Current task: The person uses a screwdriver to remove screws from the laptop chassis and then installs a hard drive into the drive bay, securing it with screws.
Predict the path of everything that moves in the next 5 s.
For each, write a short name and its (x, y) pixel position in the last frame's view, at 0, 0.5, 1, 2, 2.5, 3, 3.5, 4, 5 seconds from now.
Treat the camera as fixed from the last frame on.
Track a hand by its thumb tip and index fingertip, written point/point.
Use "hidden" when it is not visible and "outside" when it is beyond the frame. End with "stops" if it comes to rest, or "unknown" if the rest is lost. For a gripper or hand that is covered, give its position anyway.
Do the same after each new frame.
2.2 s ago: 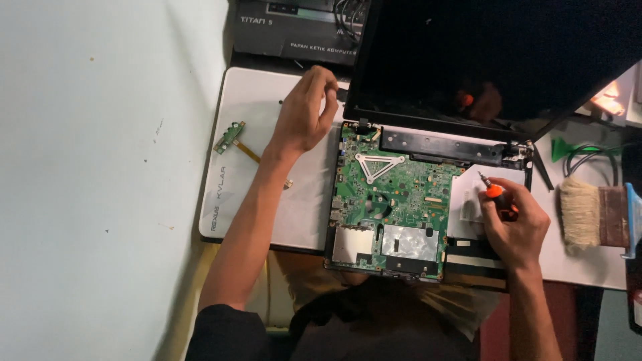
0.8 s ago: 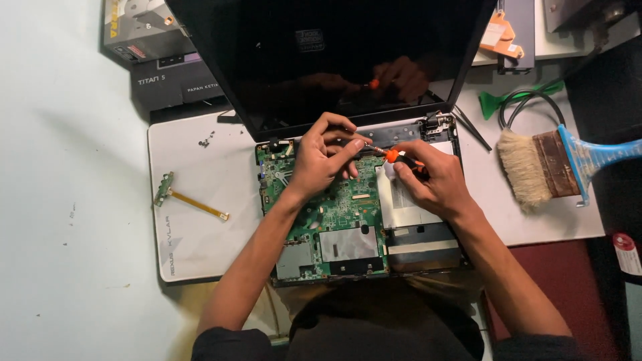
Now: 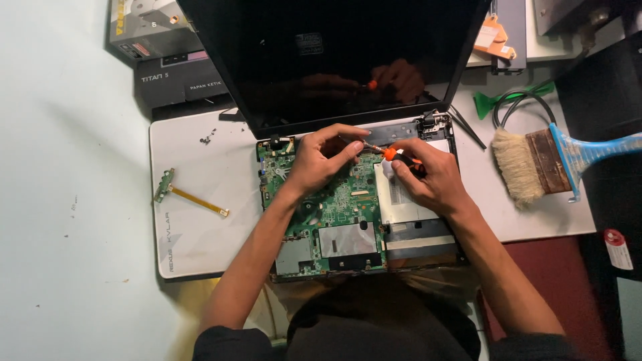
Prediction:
orange and black screwdriver: (396, 156) (395, 157) (396, 157) (411, 195) (395, 196) (375, 192) (370, 188) hidden hidden
tiny screw: (362, 142) (362, 144) (363, 145) (372, 197) (367, 197) hidden hidden hidden hidden
left hand: (361, 145)/(366, 133) (359, 145)/(362, 137) (358, 141)/(360, 140) (365, 194)/(370, 188) (364, 195)/(366, 189) (359, 195)/(369, 188) (370, 199)/(379, 182) (373, 203)/(382, 187) (375, 207)/(385, 193)
right hand: (392, 160)/(390, 148) (392, 161)/(390, 148) (393, 160)/(389, 147) (400, 203)/(402, 191) (379, 204)/(396, 190) (372, 199)/(368, 169) (354, 194)/(380, 181) (356, 199)/(363, 180) (344, 188)/(396, 207)

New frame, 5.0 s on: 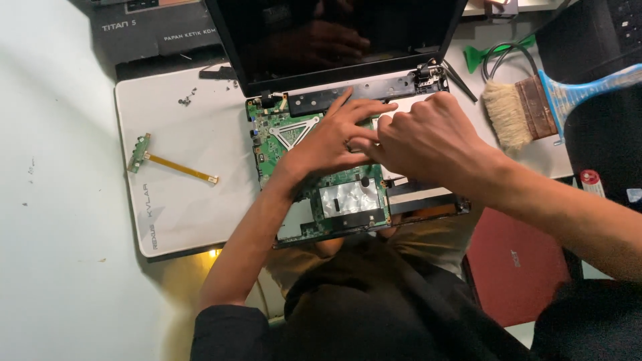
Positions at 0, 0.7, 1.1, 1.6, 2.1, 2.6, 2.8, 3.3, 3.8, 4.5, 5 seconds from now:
orange and black screwdriver: hidden (389, 132) (392, 130) (387, 143) hidden hidden hidden (385, 148) hidden hidden (472, 122)
left hand: (383, 160)/(392, 144) (377, 139)/(395, 133) (379, 147)/(393, 141) (379, 150)/(393, 143) (380, 150)/(395, 149) (370, 152)/(383, 152) (365, 147)/(383, 136) (364, 149)/(379, 147) (364, 149)/(376, 147) (362, 149)/(374, 144) (376, 156)/(382, 135)
right hand: (354, 138)/(410, 153) (375, 148)/(385, 120) (364, 143)/(398, 117) (378, 150)/(376, 119) (390, 149)/(393, 136) (398, 155)/(378, 131) (381, 138)/(399, 132) (364, 153)/(419, 152) (388, 151)/(389, 136) (385, 152)/(363, 134) (481, 131)/(482, 111)

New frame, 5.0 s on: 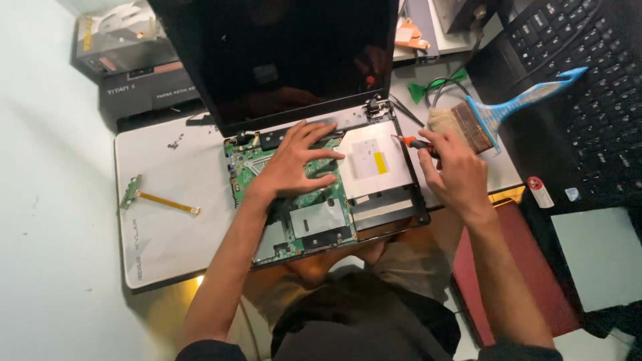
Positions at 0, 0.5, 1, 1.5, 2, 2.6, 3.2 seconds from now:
orange and black screwdriver: (417, 144) (423, 155) (425, 153) (426, 151) (427, 141) (381, 179) (374, 174)
black tweezers: (406, 112) (406, 112) (398, 100) (408, 97) (408, 119) stops
left hand: (335, 179)/(340, 161) (344, 209)/(346, 176) (348, 227)/(349, 194) (347, 234)/(353, 214) (331, 176)/(343, 158) (331, 171)/(337, 166) (332, 174)/(335, 170)
right hand: (420, 150)/(419, 134) (422, 159)/(426, 147) (406, 114)/(413, 113) (417, 109)/(418, 107) (413, 132)/(422, 115) (369, 179)/(365, 166) (353, 174)/(358, 165)

